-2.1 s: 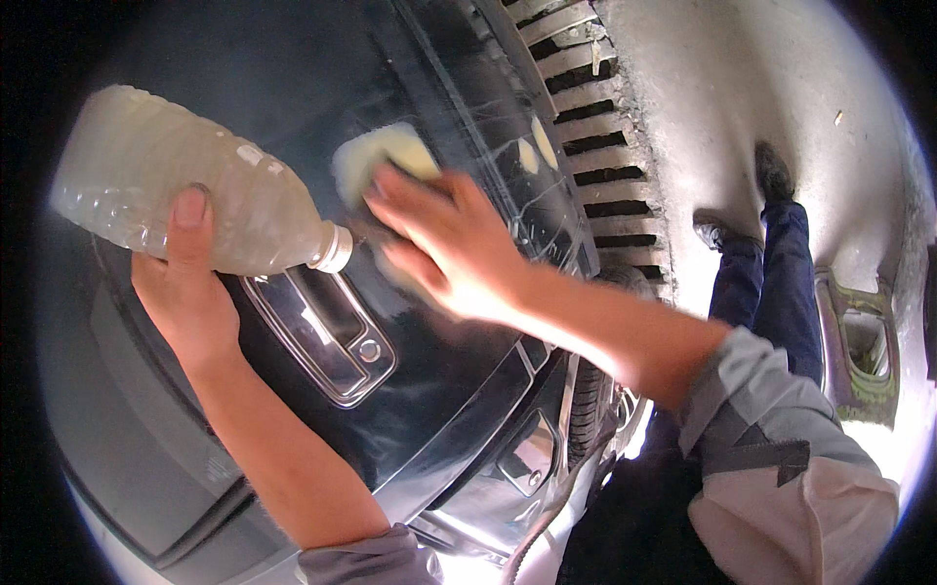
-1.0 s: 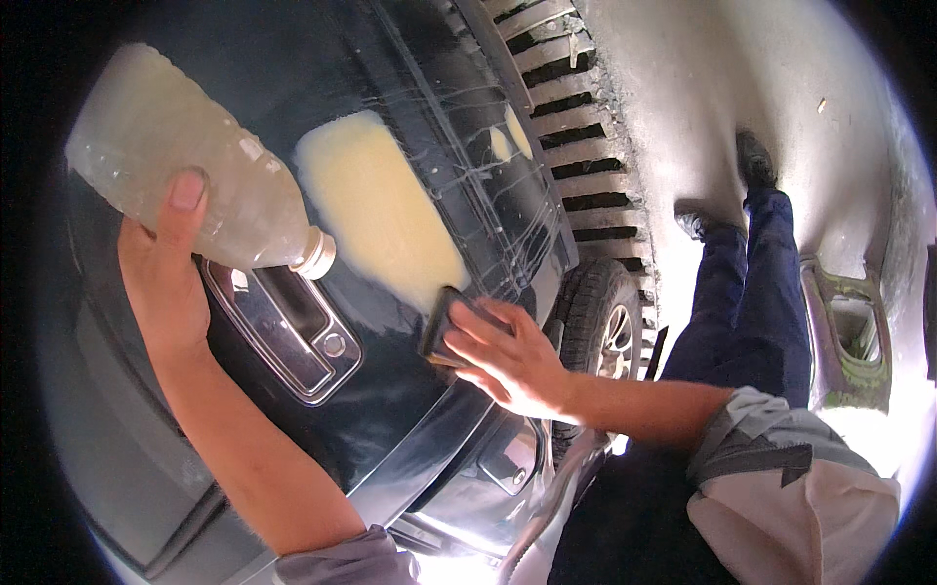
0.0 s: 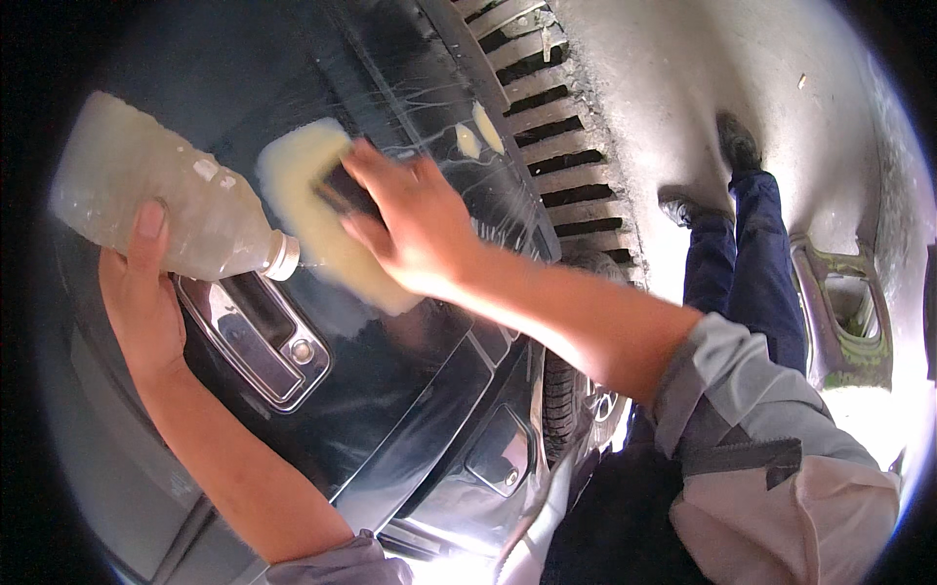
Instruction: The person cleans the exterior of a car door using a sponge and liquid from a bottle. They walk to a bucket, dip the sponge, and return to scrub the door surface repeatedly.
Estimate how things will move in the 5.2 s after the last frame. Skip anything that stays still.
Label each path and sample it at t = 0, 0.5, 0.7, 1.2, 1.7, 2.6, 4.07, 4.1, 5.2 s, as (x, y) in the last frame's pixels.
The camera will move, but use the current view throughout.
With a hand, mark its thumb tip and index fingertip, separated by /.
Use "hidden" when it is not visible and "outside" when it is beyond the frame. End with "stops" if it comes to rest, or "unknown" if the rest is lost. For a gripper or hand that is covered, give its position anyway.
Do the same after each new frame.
clear plastic water bottle: (164, 190) (164, 195) (163, 189) (160, 199) (142, 204) (116, 224) (102, 238) (100, 234) (106, 231)
dark sanding sponge block: (351, 187) (336, 156) (439, 305) (404, 262) (334, 158) (317, 101) (280, 160) (268, 124) (355, 270)
left hand: (148, 207)/(146, 186) (151, 214)/(148, 198) (156, 209)/(149, 199) (151, 217)/(141, 208) (130, 220)/(122, 213) (107, 223)/(99, 208) (96, 226)/(93, 220) (97, 221)/(95, 216) (90, 216)/(93, 214)
right hand: (364, 246)/(361, 178) (347, 220)/(349, 148) (427, 336)/(416, 263) (403, 296)/(396, 216) (343, 207)/(345, 122) (321, 165)/(326, 103) (296, 217)/(276, 160) (280, 170)/(269, 116) (351, 301)/(316, 257)

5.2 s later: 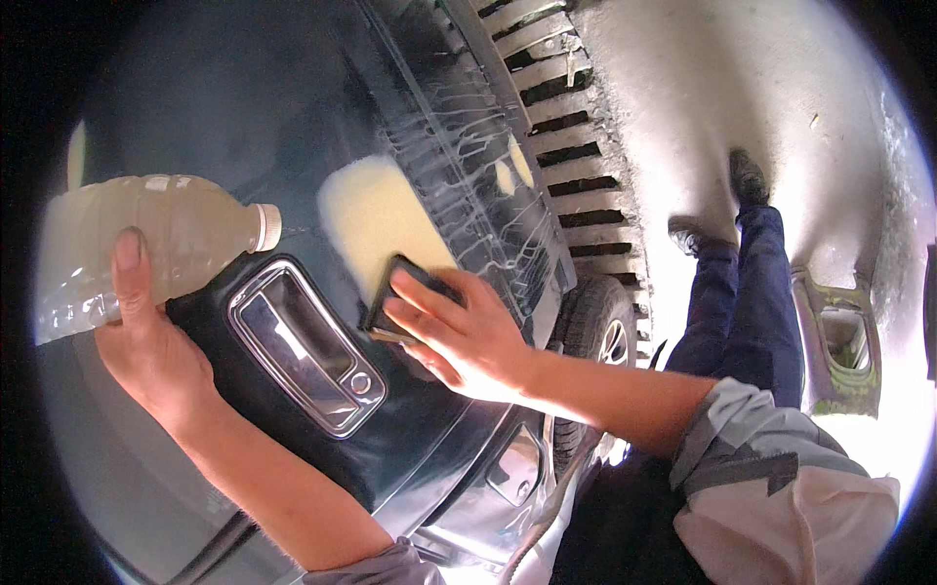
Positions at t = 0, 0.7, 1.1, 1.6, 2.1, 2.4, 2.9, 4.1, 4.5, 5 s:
clear plastic water bottle: (146, 246) (165, 233) (171, 226) (179, 229) (195, 223) (191, 249) (213, 217) (201, 231) (215, 200) (213, 198)
dark sanding sponge block: (410, 301) (345, 224) (336, 205) (444, 322) (472, 339) (467, 350) (463, 326) (439, 322) (448, 289) (413, 211)
left hand: (131, 232)/(126, 222) (143, 223)/(139, 204) (140, 223)/(138, 209) (150, 220)/(151, 202) (156, 219)/(151, 194) (159, 213)/(158, 189) (158, 222)/(161, 189) (184, 195)/(188, 177) (189, 201)/(189, 182) (191, 194)/(193, 175)
right hand: (401, 328)/(375, 289) (367, 289)/(344, 232) (349, 274)/(323, 222) (440, 351)/(422, 319) (460, 362)/(443, 335) (460, 356)/(442, 329) (448, 347)/(430, 317) (446, 340)/(439, 291) (447, 321)/(446, 268) (424, 270)/(426, 211)

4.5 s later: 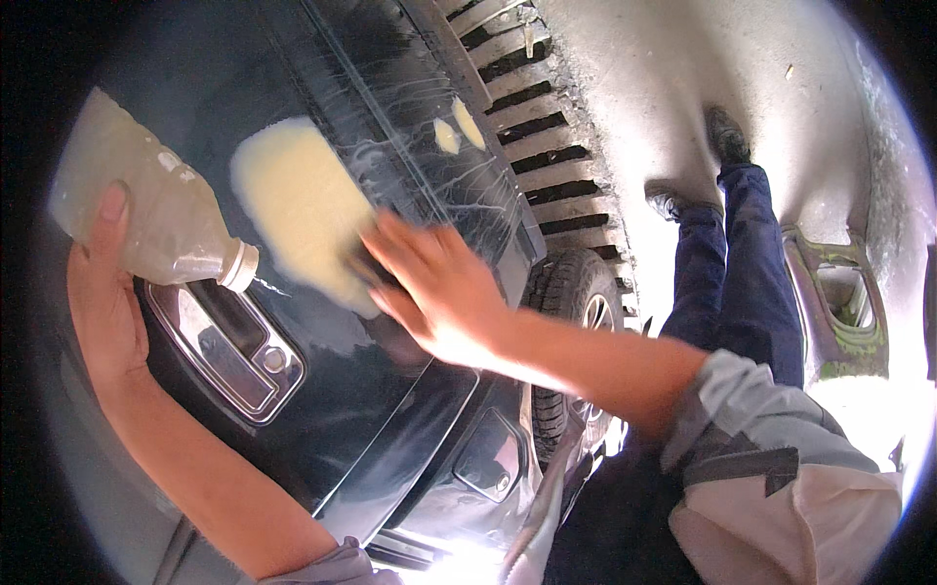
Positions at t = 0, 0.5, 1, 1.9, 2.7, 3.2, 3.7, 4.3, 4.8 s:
clear plastic water bottle: (141, 196) (140, 195) (134, 210) (129, 221) (125, 226) (126, 224) (122, 229) (108, 231) (89, 260)
dark sanding sponge block: (375, 260) (331, 180) (384, 262) (420, 309) (419, 308) (400, 285) (342, 218) (291, 118) (305, 208)
left hand: (111, 196)/(123, 184) (115, 190)/(127, 177) (104, 212)/(113, 204) (102, 230)/(109, 219) (103, 236)/(108, 227) (104, 237)/(106, 227) (101, 236)/(101, 233) (94, 229)/(89, 231) (78, 252)/(76, 247)
right hand: (379, 297)/(369, 236) (351, 244)/(343, 178) (388, 305)/(379, 235) (417, 339)/(407, 282) (409, 336)/(404, 272) (395, 325)/(389, 256) (341, 257)/(342, 191) (295, 177)/(299, 114) (306, 237)/(293, 165)

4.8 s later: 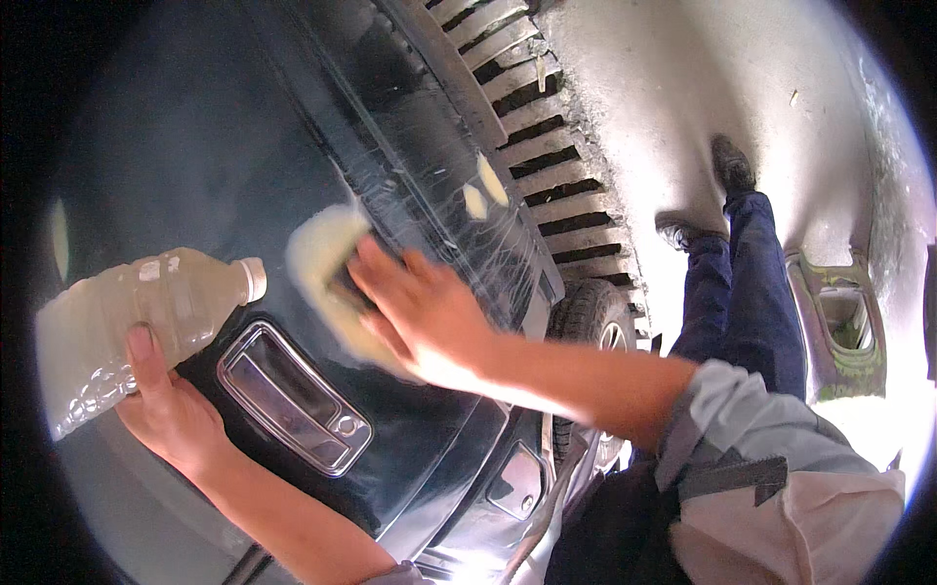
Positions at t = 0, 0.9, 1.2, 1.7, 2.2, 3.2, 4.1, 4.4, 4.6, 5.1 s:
clear plastic water bottle: (141, 325) (137, 318) (137, 319) (138, 306) (132, 321) (133, 316) (145, 310) stops
dark sanding sponge block: (363, 278) (326, 202) (339, 255) (324, 161) (332, 248) (294, 206) (288, 220) (385, 332) (294, 207) (333, 273)
left hand: (132, 326)/(119, 305) (130, 312)/(118, 297) (131, 314)/(117, 295) (128, 311)/(120, 294) (130, 315)/(117, 298) (122, 309)/(113, 289) stops
right hand: (363, 302)/(351, 240) (331, 234)/(327, 178) (339, 286)/(321, 234) (325, 220)/(321, 158) (337, 282)/(321, 225) (304, 245)/(289, 195) (312, 273)/(279, 224) (378, 355)/(340, 325) (314, 267)/(280, 219) (349, 319)/(314, 286)

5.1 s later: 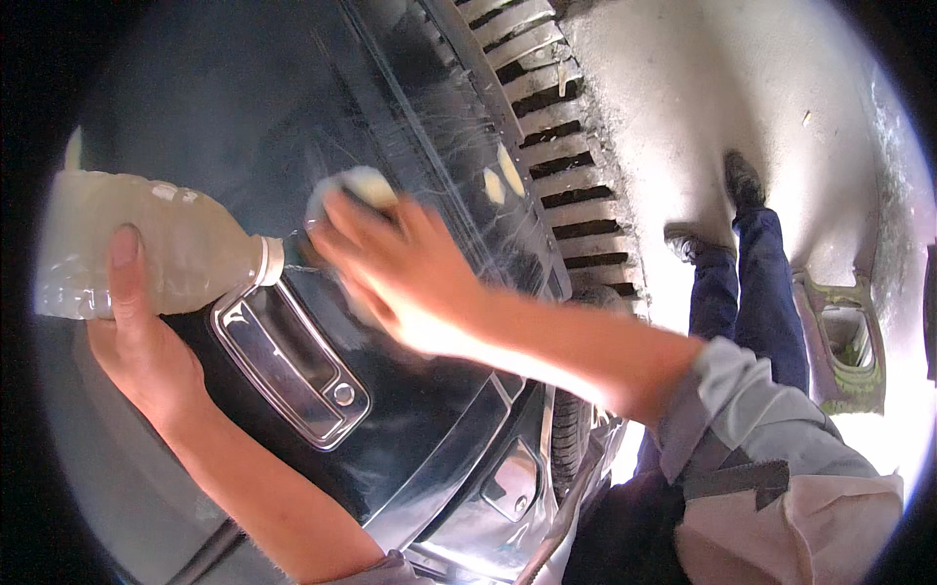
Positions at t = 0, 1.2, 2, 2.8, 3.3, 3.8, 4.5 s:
clear plastic water bottle: (146, 246) (159, 243) (166, 230) (185, 220) (191, 232) (217, 195) (201, 217)
dark sanding sponge block: (346, 237) (305, 198) (310, 215) (365, 267) (390, 275) (462, 354) (427, 328)
left hand: (120, 239)/(119, 223) (133, 225)/(127, 215) (142, 215)/(143, 203) (153, 213)/(149, 198) (164, 227)/(165, 205) (178, 202)/(184, 182) (174, 215)/(173, 196)
right hand: (356, 288)/(324, 247) (332, 270)/(298, 228) (335, 278)/(299, 226) (387, 319)/(353, 277) (404, 335)/(381, 294) (449, 375)/(431, 337) (432, 365)/(414, 325)

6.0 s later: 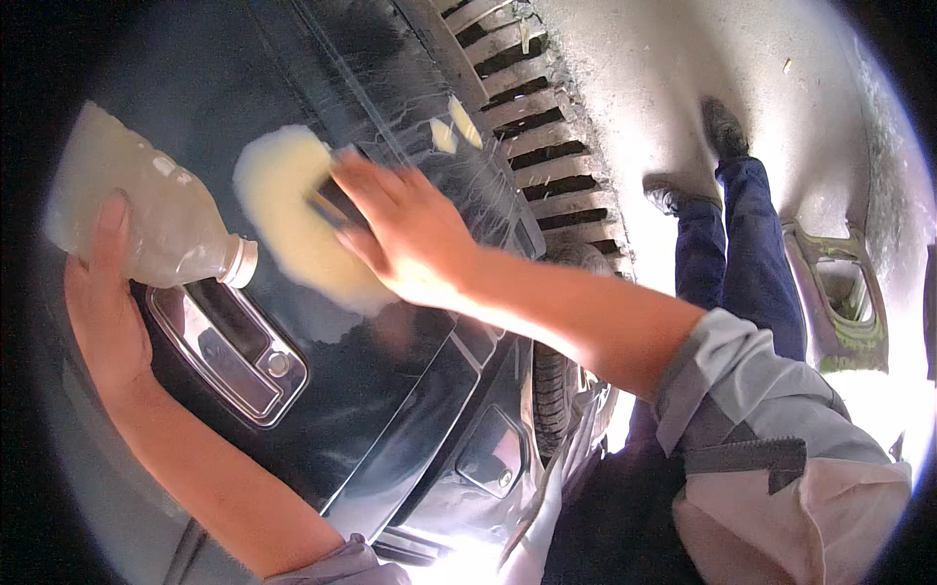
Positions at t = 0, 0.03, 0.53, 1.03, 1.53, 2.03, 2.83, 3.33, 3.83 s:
clear plastic water bottle: (139, 199) (138, 202) (127, 201) (113, 230) (107, 233) (106, 239) (89, 249) (84, 252) (96, 238)
dark sanding sponge block: (343, 196) (360, 232) (394, 300) (392, 289) (378, 268) (311, 203) (273, 229) (232, 147) (242, 140)
left hand: (113, 207)/(118, 199) (108, 217)/(112, 209) (103, 203)/(106, 199) (103, 230)/(97, 234) (89, 231)/(84, 235) (88, 239)/(81, 243) (73, 235)/(67, 230) (75, 234)/(71, 228) (80, 228)/(78, 220)
right hand: (348, 240)/(341, 170) (370, 280)/(357, 213) (399, 317)/(377, 262) (387, 315)/(364, 248) (373, 294)/(350, 232) (332, 252)/(305, 190) (290, 271)/(250, 210) (253, 200)/(230, 141) (262, 208)/(239, 144)

